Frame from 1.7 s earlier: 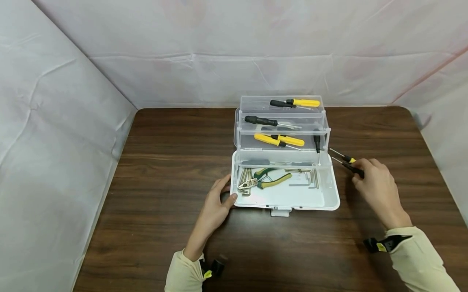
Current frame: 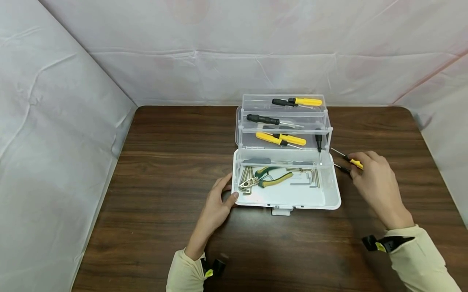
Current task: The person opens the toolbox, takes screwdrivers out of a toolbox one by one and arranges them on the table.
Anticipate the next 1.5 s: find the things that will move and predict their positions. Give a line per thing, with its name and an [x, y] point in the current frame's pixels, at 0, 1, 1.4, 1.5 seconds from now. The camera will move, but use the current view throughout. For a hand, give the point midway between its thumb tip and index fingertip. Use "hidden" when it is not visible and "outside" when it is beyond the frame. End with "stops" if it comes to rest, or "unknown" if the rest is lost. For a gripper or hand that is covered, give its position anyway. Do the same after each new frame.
right hand: [354, 163] [329, 135] [303, 124] [299, 122]

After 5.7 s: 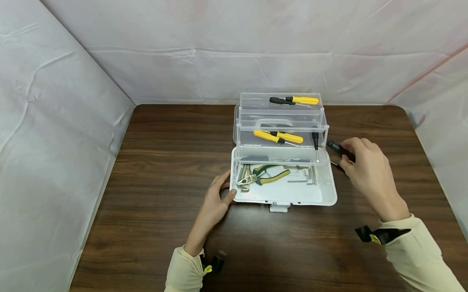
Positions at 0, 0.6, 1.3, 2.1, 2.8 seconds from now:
large dark green screwdriver: [348, 154] [349, 166] [344, 177] [351, 184] [351, 184]
right hand: [347, 152] [350, 165] [343, 176] [350, 151] [322, 108]

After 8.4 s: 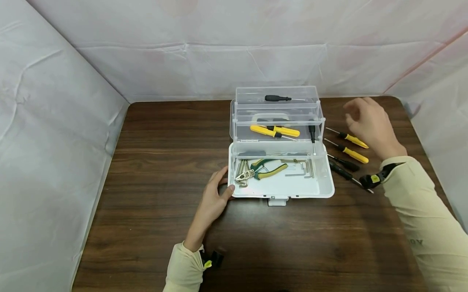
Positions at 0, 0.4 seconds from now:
right hand: [348, 111] [313, 96]

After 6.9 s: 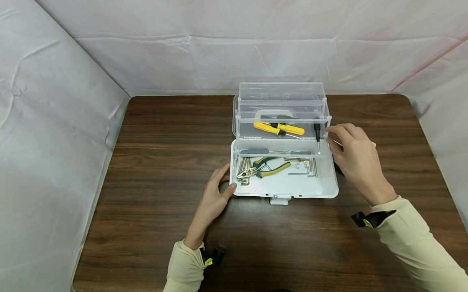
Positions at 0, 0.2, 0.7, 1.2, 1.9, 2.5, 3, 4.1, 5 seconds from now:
yellow-handled screwdriver: [282, 127] [282, 127] [282, 127] [283, 128] [286, 130] [284, 130] [292, 133] [332, 137] [360, 156]
right hand: [329, 135] [319, 134] [301, 131] [299, 134] [292, 135] [290, 134] [299, 135] [346, 141] [371, 162]

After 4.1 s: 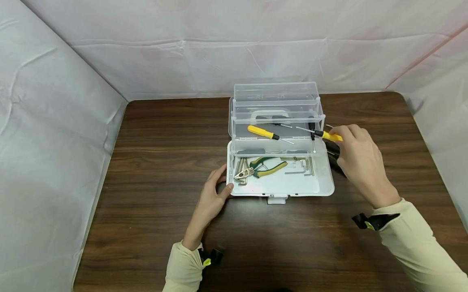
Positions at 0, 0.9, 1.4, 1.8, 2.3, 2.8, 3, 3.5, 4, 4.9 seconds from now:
yellow-handled screwdriver: [325, 135] [352, 153] [355, 164] [354, 170] stops
yellow-handled screwdriver: [271, 135] [271, 135] [271, 135] [271, 135] [271, 135] [271, 135] [271, 135] [271, 135] [271, 135] [259, 133]
right hand: [340, 139] [366, 159] [368, 172] [368, 175] [366, 175] [365, 168] [358, 159] [336, 147] [313, 139] [259, 135]

